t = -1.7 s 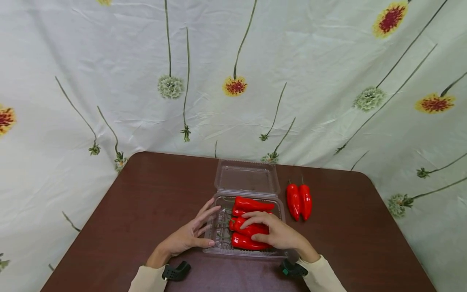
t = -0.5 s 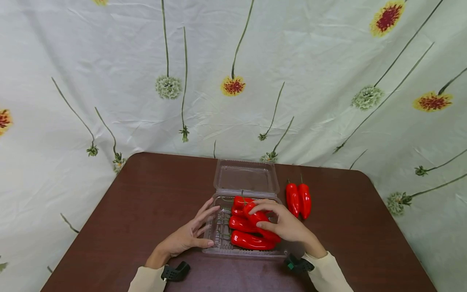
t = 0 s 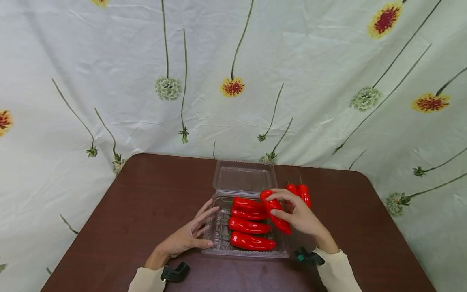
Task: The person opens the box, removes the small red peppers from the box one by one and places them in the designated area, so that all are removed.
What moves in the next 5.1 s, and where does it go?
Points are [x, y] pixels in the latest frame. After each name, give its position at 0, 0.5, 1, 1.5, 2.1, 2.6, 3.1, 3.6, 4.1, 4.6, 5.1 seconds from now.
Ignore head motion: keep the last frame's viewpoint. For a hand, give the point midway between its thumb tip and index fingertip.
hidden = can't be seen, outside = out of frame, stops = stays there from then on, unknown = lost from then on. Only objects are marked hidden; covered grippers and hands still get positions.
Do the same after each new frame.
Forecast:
small red pepper: [275, 210] [295, 202] [308, 196] [318, 197] [320, 199] [319, 199] [319, 202] stops
right hand: [259, 206] [283, 193] [296, 187] [305, 187] [307, 188] [307, 189] [305, 192] stops

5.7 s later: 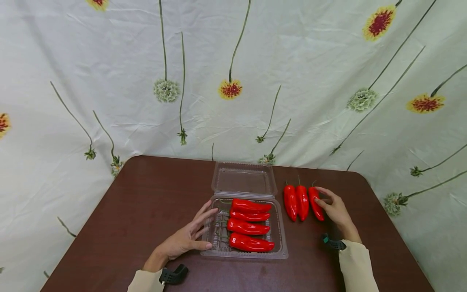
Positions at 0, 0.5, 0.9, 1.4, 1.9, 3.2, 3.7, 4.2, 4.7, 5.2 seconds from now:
right hand: [305, 192] [303, 189] [296, 192] [286, 191] [267, 202] [237, 234] [234, 242] [233, 242] [233, 240] [236, 230]

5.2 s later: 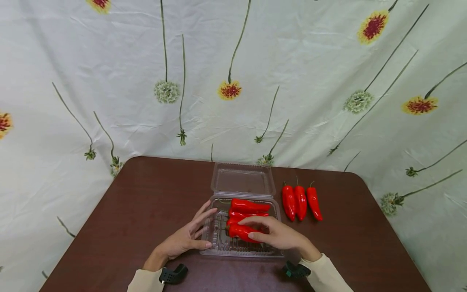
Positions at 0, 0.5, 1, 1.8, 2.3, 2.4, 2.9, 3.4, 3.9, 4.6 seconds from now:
small red pepper: [247, 234] [258, 219] [273, 210] [298, 194] [311, 189] [316, 187] [325, 192] [326, 195] [328, 201] [325, 205]
right hand: [234, 229] [244, 216] [257, 207] [284, 190] [298, 186] [302, 185] [312, 186] [315, 189] [317, 195] [314, 199]

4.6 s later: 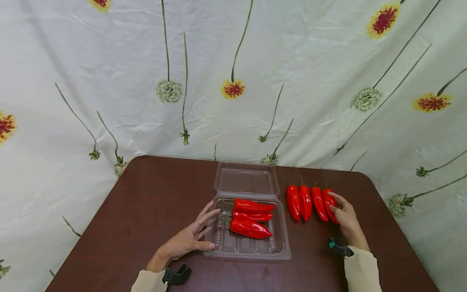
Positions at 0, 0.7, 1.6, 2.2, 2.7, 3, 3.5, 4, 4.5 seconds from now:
right hand: [319, 199] [319, 198] [320, 197] [323, 196] [320, 187] [313, 183] [295, 184] [271, 187] [249, 192]

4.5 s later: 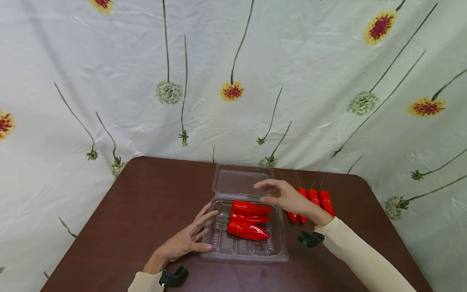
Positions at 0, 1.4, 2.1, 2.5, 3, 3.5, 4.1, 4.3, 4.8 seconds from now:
small red pepper: [250, 208] [248, 212] [249, 214] [250, 213] [255, 210] [263, 213] [280, 209] [284, 208] [300, 216]
right hand: [247, 194] [233, 211] [233, 212] [233, 209] [238, 205] [245, 205] [262, 203] [266, 201] [283, 204]

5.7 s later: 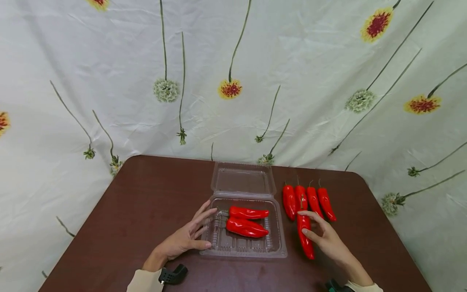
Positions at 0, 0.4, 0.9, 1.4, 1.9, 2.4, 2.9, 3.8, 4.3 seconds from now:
small red pepper: [305, 234] [300, 241] [299, 251] stops
right hand: [289, 221] [285, 229] [284, 236] [285, 236] [285, 236] [287, 235] [287, 229] [272, 215] [256, 212]

